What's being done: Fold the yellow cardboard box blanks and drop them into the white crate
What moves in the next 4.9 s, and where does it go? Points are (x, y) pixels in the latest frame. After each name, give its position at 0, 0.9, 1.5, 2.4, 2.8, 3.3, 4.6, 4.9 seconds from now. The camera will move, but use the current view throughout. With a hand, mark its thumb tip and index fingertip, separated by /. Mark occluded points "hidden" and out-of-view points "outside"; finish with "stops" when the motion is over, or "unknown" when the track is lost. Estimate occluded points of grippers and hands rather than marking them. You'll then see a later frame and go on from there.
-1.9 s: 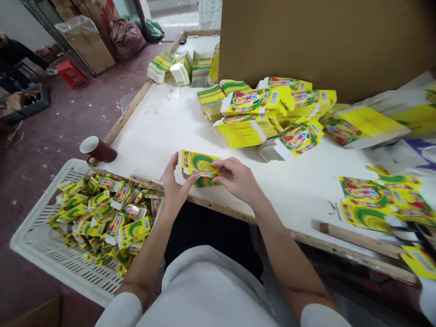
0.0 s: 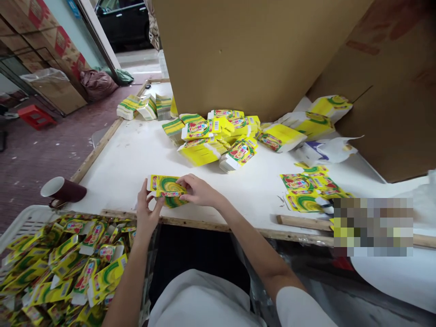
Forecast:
yellow cardboard box blank: (167, 185) (167, 185) (167, 187) (172, 174) (145, 210) (133, 218) (182, 236) (179, 232)
left hand: (162, 197)/(146, 179) (162, 197)/(147, 182) (162, 197)/(147, 183) (164, 195)/(152, 186) (134, 211)/(149, 192) (111, 225)/(143, 207) (185, 239)/(186, 217) (187, 239)/(177, 210)
right hand: (181, 199)/(176, 186) (180, 201)/(176, 188) (179, 200)/(175, 189) (179, 188)/(180, 176) (161, 222)/(159, 211) (153, 242)/(151, 222) (182, 226)/(170, 206) (185, 230)/(171, 209)

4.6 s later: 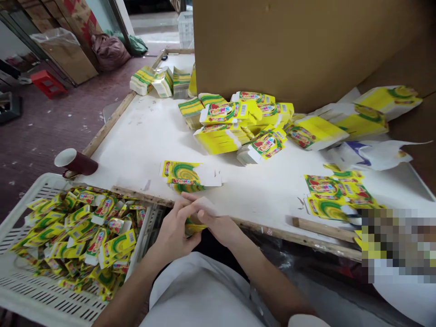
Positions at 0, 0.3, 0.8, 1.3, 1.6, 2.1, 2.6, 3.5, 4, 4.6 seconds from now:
yellow cardboard box blank: (193, 224) (190, 220) (186, 212) (184, 210) (117, 208) hidden hidden hidden hidden hidden
yellow cardboard box blank: (181, 171) (181, 171) (181, 171) (181, 171) (181, 171) (158, 200) (152, 206) (192, 228) (196, 207) (190, 211)
left hand: (195, 227)/(199, 206) (197, 227)/(190, 197) (188, 223)/(183, 199) (183, 220)/(171, 196) (119, 209)/(107, 200) (145, 222)/(149, 188) (123, 228)/(159, 200) (193, 236)/(196, 218) (195, 221)/(184, 199) (197, 226)/(184, 200)
right hand: (197, 217)/(183, 192) (196, 218)/(185, 196) (198, 224)/(186, 213) (188, 220)/(189, 197) (191, 196)/(193, 173) (182, 209)/(175, 195) (173, 221)/(166, 207) (189, 225)/(175, 201) (198, 212)/(199, 182) (200, 225)/(190, 209)

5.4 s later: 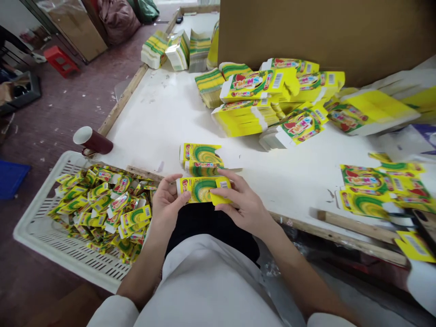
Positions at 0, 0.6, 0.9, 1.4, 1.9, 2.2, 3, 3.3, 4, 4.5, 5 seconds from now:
yellow cardboard box blank: (202, 153) (202, 153) (178, 189) (181, 187) (202, 194) (207, 206) (198, 188) (199, 192) (199, 186) (120, 189) hidden
yellow cardboard box blank: hidden hidden (202, 153) (202, 153) (202, 153) (202, 153) (202, 153) (202, 153) (202, 153) (202, 153) (169, 198)
right hand: (217, 204)/(212, 192) (218, 165)/(214, 150) (201, 197)/(196, 182) (195, 203)/(188, 187) (211, 207)/(208, 188) (211, 187)/(200, 173) (208, 201)/(213, 172) (218, 205)/(205, 201) (213, 197)/(207, 188) (212, 175)/(220, 150) (191, 207)/(188, 190)

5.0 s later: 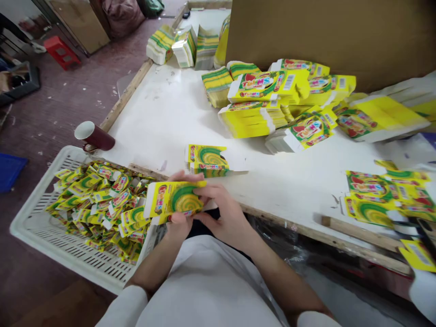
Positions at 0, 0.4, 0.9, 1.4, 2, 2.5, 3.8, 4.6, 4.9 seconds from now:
yellow cardboard box blank: (175, 199) (184, 190) (211, 199) (217, 204) (203, 188) (207, 194) (107, 184) hidden hidden
left hand: (180, 209)/(188, 177) (169, 214)/(187, 181) (217, 229)/(212, 182) (214, 215)/(220, 197) (201, 193)/(188, 179) (201, 191)/(200, 187) (105, 191)/(74, 192) (207, 176)/(207, 163) (203, 176)/(204, 164)
right hand: (197, 210)/(195, 192) (195, 211)/(193, 190) (221, 210)/(208, 207) (222, 202)/(204, 178) (218, 203)/(221, 179) (222, 207)/(212, 198) (222, 168)/(226, 146) (222, 169)/(218, 159) (223, 166)/(219, 156)

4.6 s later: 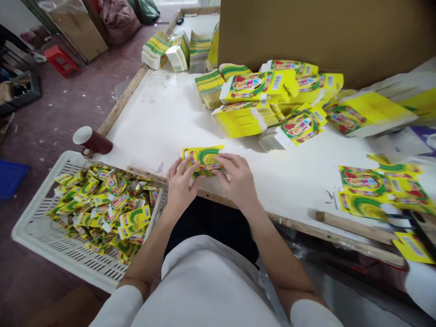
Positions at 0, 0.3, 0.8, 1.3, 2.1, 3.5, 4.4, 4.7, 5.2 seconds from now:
yellow cardboard box blank: (202, 156) (201, 157) (200, 159) (163, 193) (176, 186) (202, 193) (196, 191) (196, 195) (202, 200)
left hand: (201, 176)/(200, 164) (196, 176)/(197, 164) (185, 179)/(174, 165) (165, 193)/(179, 172) (172, 187)/(181, 174) (208, 202)/(187, 177) (187, 189)/(168, 174) (187, 191)/(167, 174) (193, 196)/(180, 177)
right hand: (215, 168)/(210, 159) (216, 166)/(211, 156) (212, 169)/(207, 156) (187, 201)/(182, 196) (183, 209)/(186, 185) (217, 198)/(211, 178) (210, 203)/(203, 192) (211, 207)/(203, 198) (213, 209)/(211, 188)

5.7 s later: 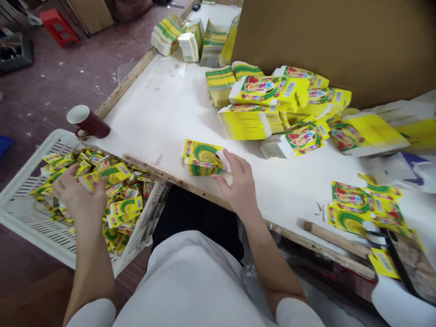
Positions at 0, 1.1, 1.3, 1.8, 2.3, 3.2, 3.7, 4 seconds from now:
yellow cardboard box blank: (204, 153) (189, 190) (195, 202) (207, 218) (204, 192) (144, 177) hidden hidden
right hand: (213, 174)/(218, 153) (204, 197)/(196, 192) (220, 200)/(205, 199) (211, 208)/(194, 181) (220, 197)/(219, 174) (208, 190)/(223, 159) (217, 168)/(215, 151) (215, 170)/(216, 154)

